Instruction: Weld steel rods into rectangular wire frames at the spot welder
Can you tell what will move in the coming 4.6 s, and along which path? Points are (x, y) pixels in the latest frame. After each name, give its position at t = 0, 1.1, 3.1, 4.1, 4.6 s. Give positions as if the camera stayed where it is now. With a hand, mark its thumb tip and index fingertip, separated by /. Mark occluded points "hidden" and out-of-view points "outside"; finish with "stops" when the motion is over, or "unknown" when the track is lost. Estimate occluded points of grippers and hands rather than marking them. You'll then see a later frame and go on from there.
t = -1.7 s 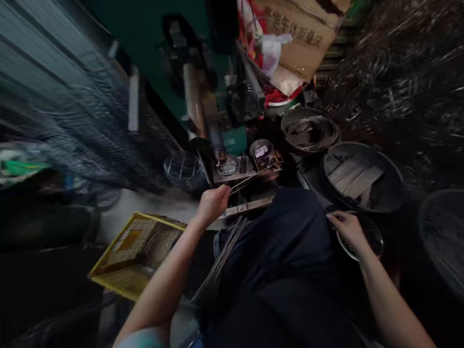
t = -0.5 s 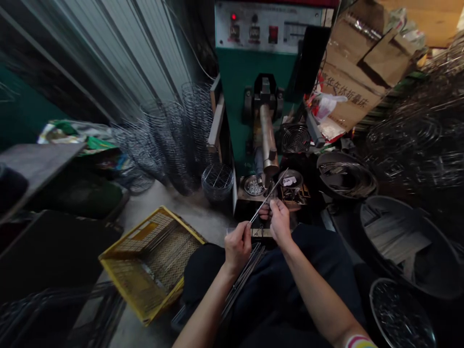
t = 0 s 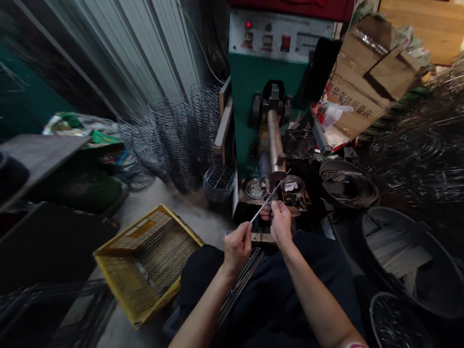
rectangular wire frame: hidden hidden hidden (250, 286) (242, 280)
left hand: (251, 228)/(254, 227) (253, 214)/(256, 214) (149, 294)/(149, 296) (225, 312)/(223, 304) (220, 299)/(206, 312)
right hand: (272, 201)/(271, 206) (280, 193)/(279, 203) (262, 273)/(261, 271) (351, 262)/(348, 255) (358, 277)/(353, 268)

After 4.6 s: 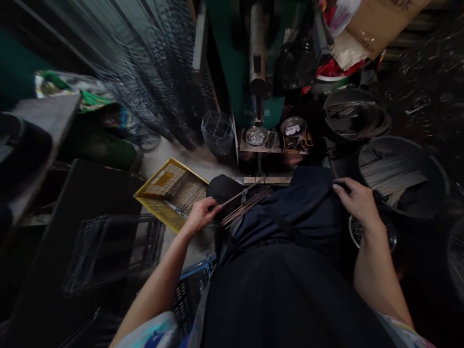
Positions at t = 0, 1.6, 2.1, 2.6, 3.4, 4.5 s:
rectangular wire frame: (238, 195) hidden hidden (248, 185) (242, 185) (261, 177)
short straight steel rod: hidden hidden hidden (352, 164) (309, 172) (278, 170)
right hand: (335, 186)/(333, 182) (373, 183)/(377, 186) unknown

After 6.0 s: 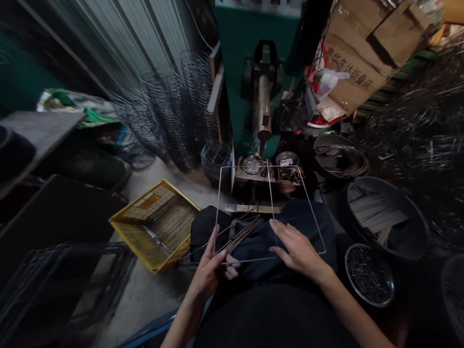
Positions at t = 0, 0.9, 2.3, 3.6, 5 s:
rectangular wire frame: (267, 211) (269, 213) (268, 213) (269, 207) (253, 137)
short straight steel rod: (273, 206) (267, 211) (269, 210) (270, 208) (252, 137)
left hand: (227, 249)/(216, 229) (231, 249)/(220, 230) (228, 257)/(215, 233) (231, 255)/(217, 230) (229, 166)/(217, 155)
right hand: (275, 247)/(269, 222) (269, 247)/(265, 219) (277, 264)/(268, 234) (279, 261)/(268, 232) (268, 165)/(268, 149)

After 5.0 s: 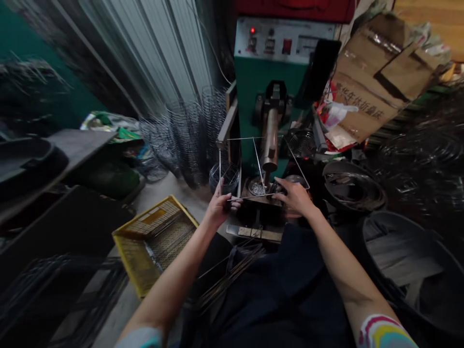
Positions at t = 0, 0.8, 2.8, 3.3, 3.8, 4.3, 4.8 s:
rectangular wire frame: (260, 166) (259, 159) hidden (278, 219) (286, 217) (276, 207) (280, 206)
small metal pin: hidden hidden hidden hidden (400, 320) (352, 267) (288, 214)
right hand: (274, 195)/(274, 178) (272, 187)/(274, 171) (385, 320)/(385, 316) (383, 311)/(385, 308) (394, 310)/(394, 315) (350, 270)/(346, 268) (288, 213)/(287, 219)

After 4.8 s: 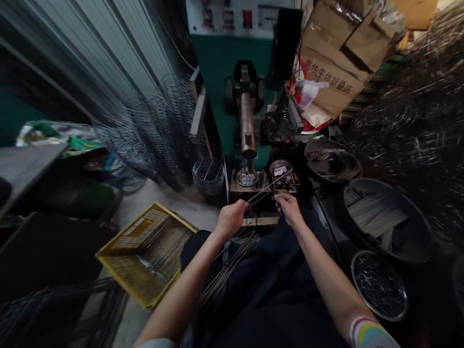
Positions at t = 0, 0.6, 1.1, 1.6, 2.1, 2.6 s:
rectangular wire frame: (267, 190) (247, 190) (242, 185) (238, 187) (239, 188) (243, 182)
small metal pin: (276, 196) (253, 188) (247, 184) (248, 180) (249, 179) (254, 175)
left hand: (245, 205)/(245, 212) (230, 212)/(233, 216) (226, 210)/(229, 215) (227, 205)/(229, 211) (226, 203)/(229, 210) (230, 192)/(231, 199)
right hand: (275, 195)/(276, 201) (253, 187)/(255, 192) (247, 184)/(251, 188) (248, 180)/(252, 184) (248, 179)/(252, 183) (253, 173)/(258, 179)

